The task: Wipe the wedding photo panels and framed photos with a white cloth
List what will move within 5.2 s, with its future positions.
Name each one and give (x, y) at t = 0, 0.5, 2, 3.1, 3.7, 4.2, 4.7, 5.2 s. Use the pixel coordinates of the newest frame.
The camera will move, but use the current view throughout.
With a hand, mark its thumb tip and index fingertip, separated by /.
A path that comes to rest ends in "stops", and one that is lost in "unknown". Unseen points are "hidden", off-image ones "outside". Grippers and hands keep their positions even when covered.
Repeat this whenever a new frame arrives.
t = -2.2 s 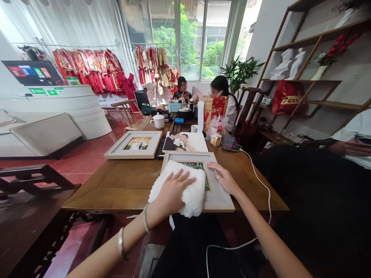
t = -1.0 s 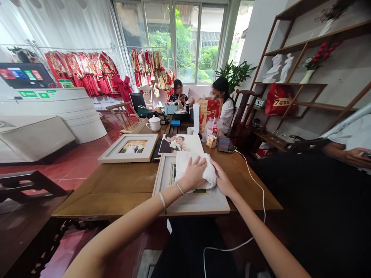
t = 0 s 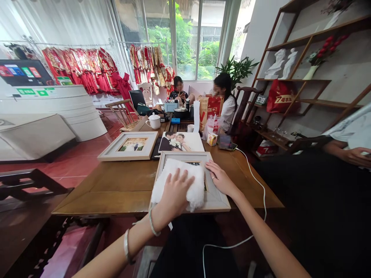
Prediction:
white cloth: (180, 185) (170, 189) (168, 181) (165, 191) (172, 170) (162, 186) (168, 164) (168, 192)
left hand: (181, 198)/(194, 178) (167, 195)/(183, 177) (161, 192)/(174, 186) (159, 199)/(166, 200) (166, 181)/(177, 171) (157, 204)/(174, 183) (164, 177)/(179, 164) (172, 212)/(184, 187)

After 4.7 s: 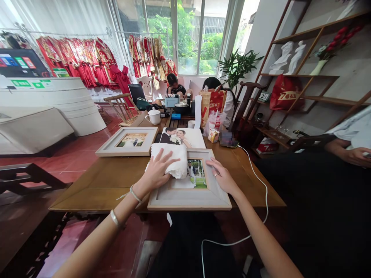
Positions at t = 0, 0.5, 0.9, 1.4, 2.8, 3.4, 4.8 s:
white cloth: (168, 161) (167, 189) (185, 182) (194, 172) (200, 154) (166, 188) (170, 156)
left hand: (164, 173)/(179, 160) (172, 209)/(185, 185) (192, 200)/(200, 181) (208, 187)/(205, 171) (206, 161)/(212, 153) (172, 192)/(186, 182) (176, 164)/(184, 154)

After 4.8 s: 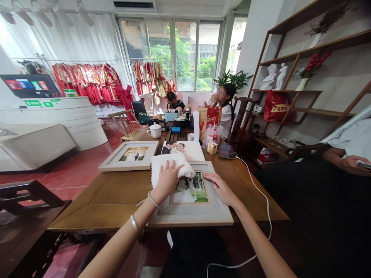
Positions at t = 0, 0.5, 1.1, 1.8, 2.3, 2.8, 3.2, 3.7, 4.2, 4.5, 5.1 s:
white cloth: (171, 169) (167, 205) (185, 196) (198, 212) (163, 195) (186, 165) (192, 161) (187, 180) (175, 225) (168, 188) (164, 214)
left hand: (177, 178)/(184, 167) (164, 221)/(184, 202) (194, 213)/(201, 191) (204, 226)/(217, 218) (154, 216)/(180, 191) (184, 180)/(198, 166) (190, 175)/(205, 166) (186, 195)/(203, 179) (173, 249)/(199, 219) (162, 206)/(184, 184) (151, 243)/(183, 206)

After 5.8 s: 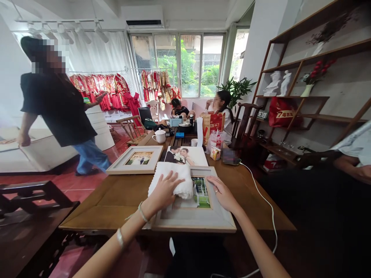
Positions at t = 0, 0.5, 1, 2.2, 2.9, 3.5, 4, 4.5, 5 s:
white cloth: (172, 181) (170, 194) (172, 172) (183, 170) (194, 217) (194, 168) (198, 191) (180, 221) (177, 175)
left hand: (167, 196)/(185, 180) (163, 217)/(184, 190) (170, 185)/(183, 170) (181, 184)/(196, 169) (188, 250)/(210, 212) (196, 183)/(208, 170) (198, 209)/(214, 192) (179, 248)/(201, 215) (177, 190)/(190, 172)
right hand: (215, 188)/(205, 179) (215, 188)/(206, 179) (215, 188)/(206, 178) (216, 187)/(205, 179) (215, 188)/(205, 178) (214, 187)/(209, 172) (214, 185)/(210, 172) (214, 187)/(207, 178) (215, 187)/(207, 177)

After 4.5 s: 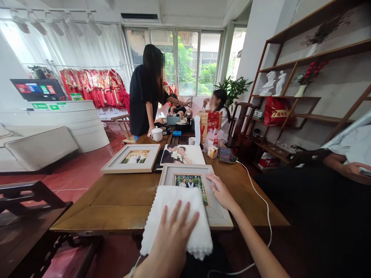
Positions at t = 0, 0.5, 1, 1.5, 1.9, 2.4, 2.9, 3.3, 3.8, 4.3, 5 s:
white cloth: (177, 220) (174, 174) (172, 177) (163, 230) (169, 195) (171, 169) (165, 202) (166, 202) (173, 166) (166, 200) (172, 176)
left hand: (176, 247)/(198, 214) (174, 189)/(187, 171) (167, 193)/(185, 175) (146, 266)/(184, 218) (160, 213)/(180, 189) (167, 178)/(179, 166) (155, 220)/(180, 196) (172, 225)/(181, 195) (180, 176)/(184, 163) (167, 222)/(184, 199) (180, 187)/(184, 173)

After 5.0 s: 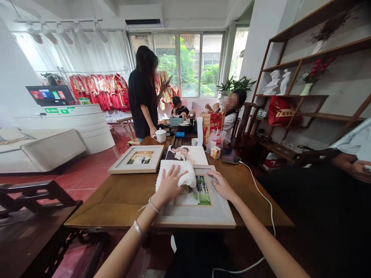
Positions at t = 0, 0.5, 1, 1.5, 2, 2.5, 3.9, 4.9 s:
white cloth: (176, 175) (173, 203) (175, 184) (169, 167) (167, 185) (166, 187) (171, 180) (175, 172)
left hand: (183, 186)/(187, 173) (174, 224)/(188, 198) (181, 196)/(187, 180) (169, 178)/(181, 162) (168, 199)/(179, 181) (166, 204)/(180, 183) (175, 191)/(182, 180) (181, 182)/(188, 168)

